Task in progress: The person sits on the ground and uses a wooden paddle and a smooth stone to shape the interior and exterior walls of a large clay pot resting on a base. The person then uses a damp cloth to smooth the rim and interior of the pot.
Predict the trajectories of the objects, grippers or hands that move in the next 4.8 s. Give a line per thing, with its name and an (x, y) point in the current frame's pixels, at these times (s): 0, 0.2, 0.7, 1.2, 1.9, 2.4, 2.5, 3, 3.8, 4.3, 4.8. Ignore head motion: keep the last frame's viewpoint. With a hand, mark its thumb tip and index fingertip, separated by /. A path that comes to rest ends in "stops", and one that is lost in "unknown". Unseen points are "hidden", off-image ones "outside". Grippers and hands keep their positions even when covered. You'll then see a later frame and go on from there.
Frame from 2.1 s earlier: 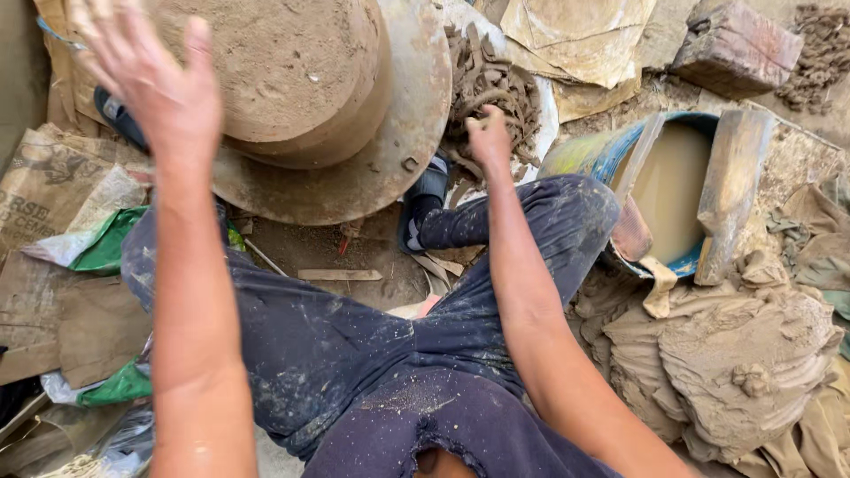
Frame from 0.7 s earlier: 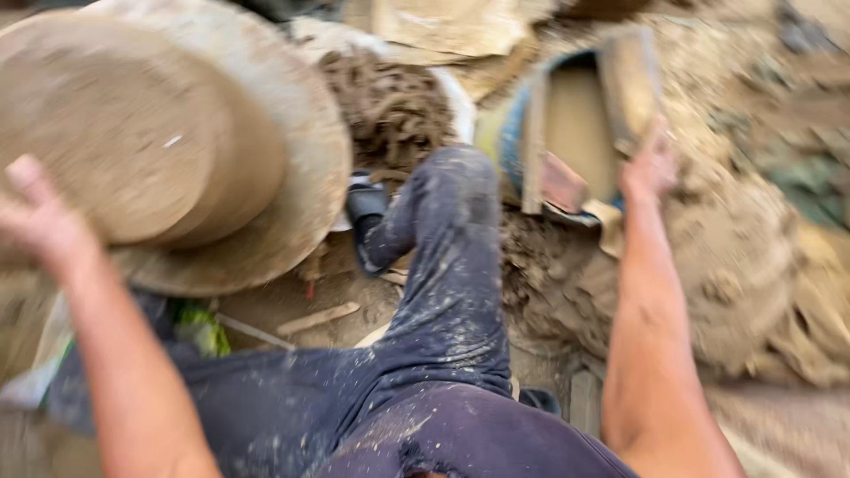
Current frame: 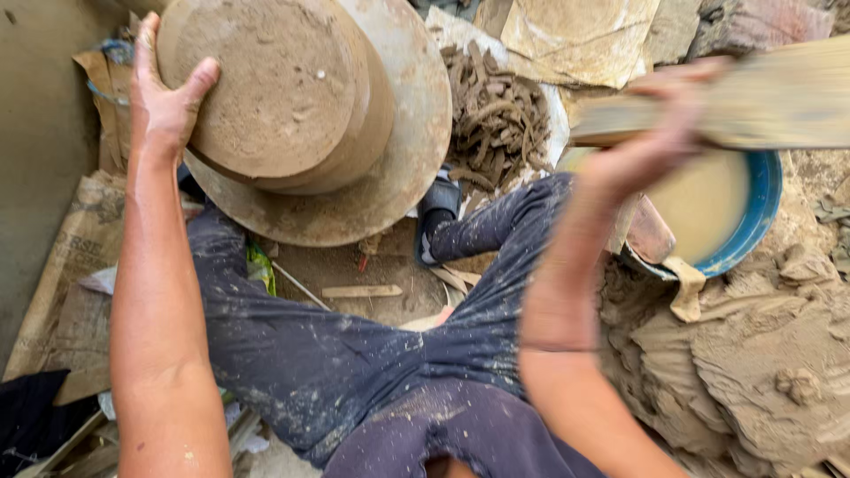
large clay pot: (272, 90) (273, 79) (263, 89) (270, 94) (284, 98) (283, 101) (291, 93) (287, 100) (286, 88) (285, 101) (272, 89)
wooden paddle: (744, 106) (359, 68) (505, 72) (365, 79) (369, 64) (465, 93) (517, 73) (384, 60) (549, 47) (370, 56) (542, 38)
left hand: (223, 73)/(155, 15) (222, 74)/(151, 22) (226, 107)/(147, 69) (253, 157)/(174, 139) (253, 72)/outside (245, 78)/(179, 43) (245, 80)/(174, 35) (249, 110)/(159, 68) (245, 55)/outside (239, 74)/(170, 22) (215, 120)/(162, 89)
right hand: (637, 97)/(684, 84) (388, 142)/(415, 94) (447, 146)/(487, 100) (408, 158)/(436, 102) (419, 147)/(428, 102) (432, 140)/(435, 119) (441, 128)/(445, 123) (423, 162)/(430, 95) (444, 130)/(461, 110) (418, 154)/(418, 79) (437, 129)/(456, 98)

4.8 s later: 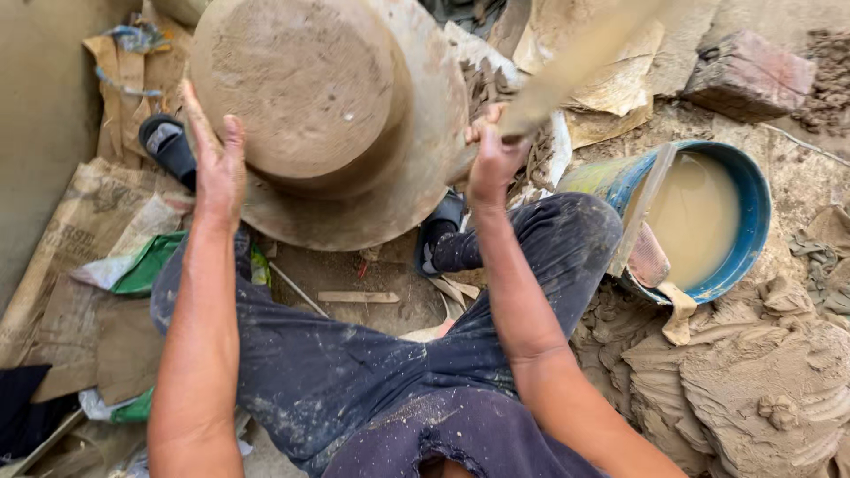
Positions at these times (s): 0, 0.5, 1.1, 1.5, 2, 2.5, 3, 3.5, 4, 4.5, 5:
large clay pot: (297, 93) (296, 104) (291, 115) (306, 121) (325, 116) (299, 123) (299, 114) (296, 110) (270, 122) (295, 111) (292, 122)
round potter's wheel: (335, 126) (317, 130) (305, 142) (310, 147) (318, 144) (291, 148) (291, 144) (292, 140) (266, 152) (285, 139) (273, 165)
wooden paddle: (571, 69) (403, 72) (415, 93) (440, 71) (427, 92) (475, 80) (424, 82) (550, 52) (437, 45) (531, 56) (336, 151)
left hand: (239, 121)/(186, 85) (290, 188)/(224, 159) (396, 236)/(326, 196) (199, 126)/(126, 106) (254, 117)/(210, 76) (283, 205)/(241, 164) (403, 233)/(359, 184) (296, 177)/(190, 123) (379, 256)/(282, 207) (370, 215)/(263, 183) (334, 226)/(256, 205)
right hand: (457, 145)/(476, 116) (446, 159)/(454, 106) (439, 155)/(462, 113) (447, 176)/(472, 110) (437, 186)/(464, 129) (436, 171)/(460, 120) (438, 168)/(456, 118) (448, 147)/(466, 114) (433, 170)/(449, 106) (468, 157)/(516, 105) (443, 190)/(405, 139)

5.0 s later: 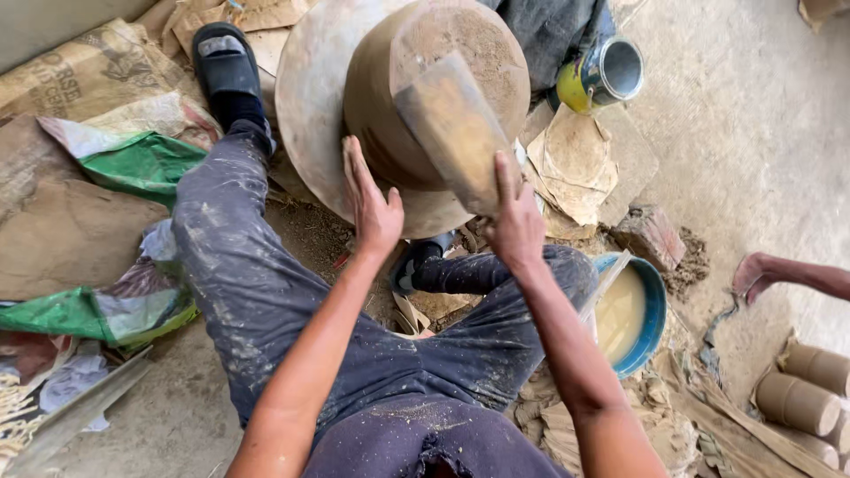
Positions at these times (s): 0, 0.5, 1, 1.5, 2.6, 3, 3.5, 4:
large clay pot: (433, 93) (423, 71) (427, 75) (417, 82) (438, 92) (433, 84) (441, 95) (406, 100)
round potter's wheel: (392, 117) (379, 100) (387, 106) (381, 112) (391, 117) (391, 111) (405, 116) (417, 139)
wooden paddle: (456, 133) (549, 64) (451, 106) (538, 74) (516, 96) (443, 100) (436, 96) (668, 224)
left hand: (403, 193)/(362, 141) (432, 218)/(420, 170) (432, 214)/(402, 159) (398, 215)/(388, 188) (446, 249)/(458, 226) (445, 244)/(455, 224) (404, 194)/(400, 170) (380, 67)/(341, 17)
right hand: (519, 202)/(530, 149) (514, 188)/(518, 129) (514, 189)/(529, 127) (525, 179)/(557, 122) (498, 183)/(516, 122) (502, 182)/(502, 113) (496, 174)/(502, 107) (604, 237)/(651, 227)

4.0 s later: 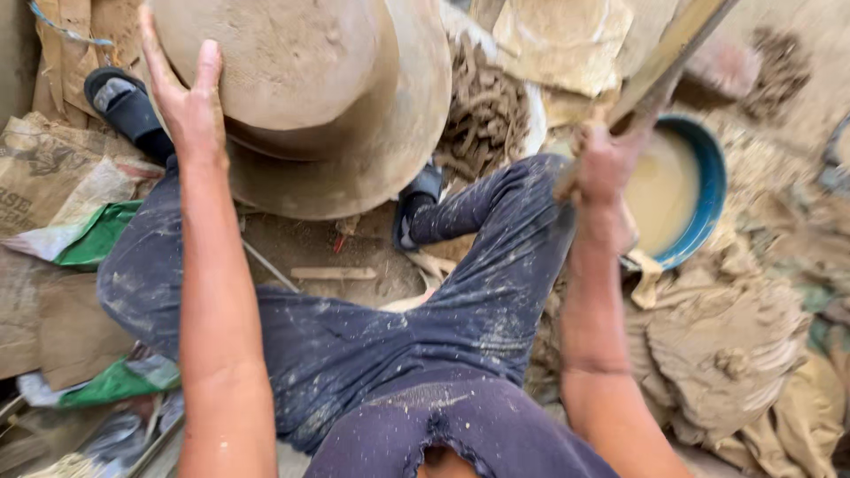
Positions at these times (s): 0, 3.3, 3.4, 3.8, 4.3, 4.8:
large clay pot: (272, 66) hidden (286, 73) (311, 75) (300, 56) (300, 56)
wooden paddle: (664, 64) (409, 95) (397, 86) (713, 150) (704, 179) (708, 174)
right hand: (582, 118)/(641, 78) (410, 172)/(443, 111) (418, 158)/(441, 93) (676, 138)/(758, 102) (670, 231)/(726, 204) (682, 207)/(747, 184)

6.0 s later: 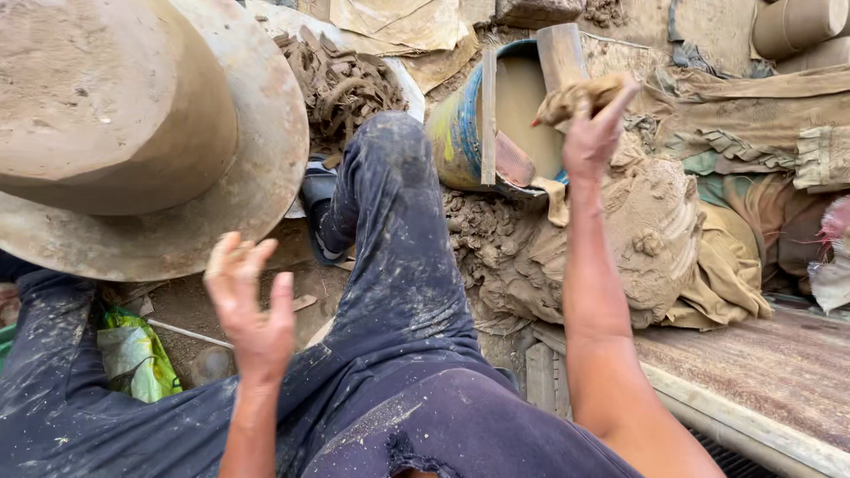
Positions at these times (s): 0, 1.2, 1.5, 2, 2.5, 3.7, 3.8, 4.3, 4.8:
large clay pot: (100, 100) (131, 74) (131, 82) (138, 94) (15, 112) (94, 98) (94, 98) (94, 98) (116, 175)
round potter's wheel: (146, 143) (158, 126) (162, 131) (154, 140) (94, 155) (130, 196) stops
cloth-wrapped tool with red tip: (582, 102) outside outside outside outside (447, 38) (469, 46) (473, 60) (312, 206)
left hand: (287, 276)/(271, 243) (13, 234)/(21, 252) (111, 257)/(126, 265) (315, 213)/(308, 199) (187, 208)/(179, 183) (399, 69)/(407, 73) (401, 82)/(410, 86) (335, 86)/(291, 51) outside
right hand: (584, 99)/(617, 79) outside outside outside outside (433, 50)/(474, 16) (455, 50)/(496, 14) (476, 44)/(509, 18) (317, 193)/(321, 183)

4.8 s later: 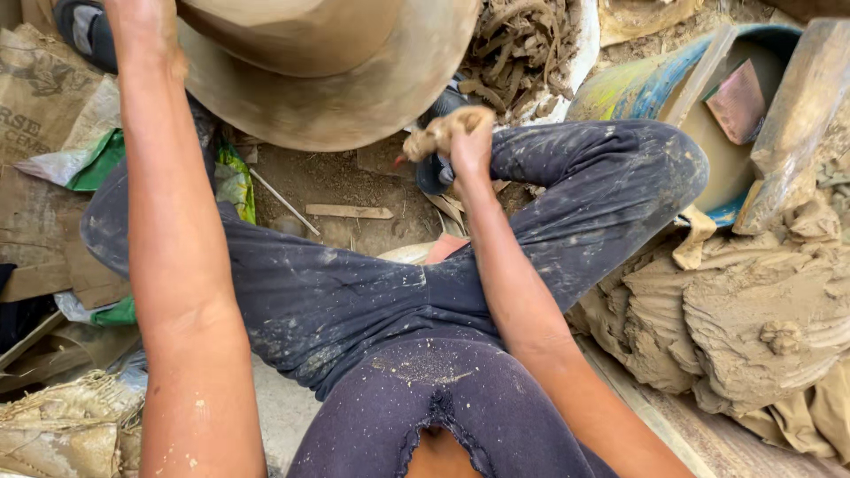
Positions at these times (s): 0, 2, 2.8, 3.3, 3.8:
large clay pot: (286, 29) outside outside outside outside
right hand: (452, 124)/(461, 115) outside outside outside outside

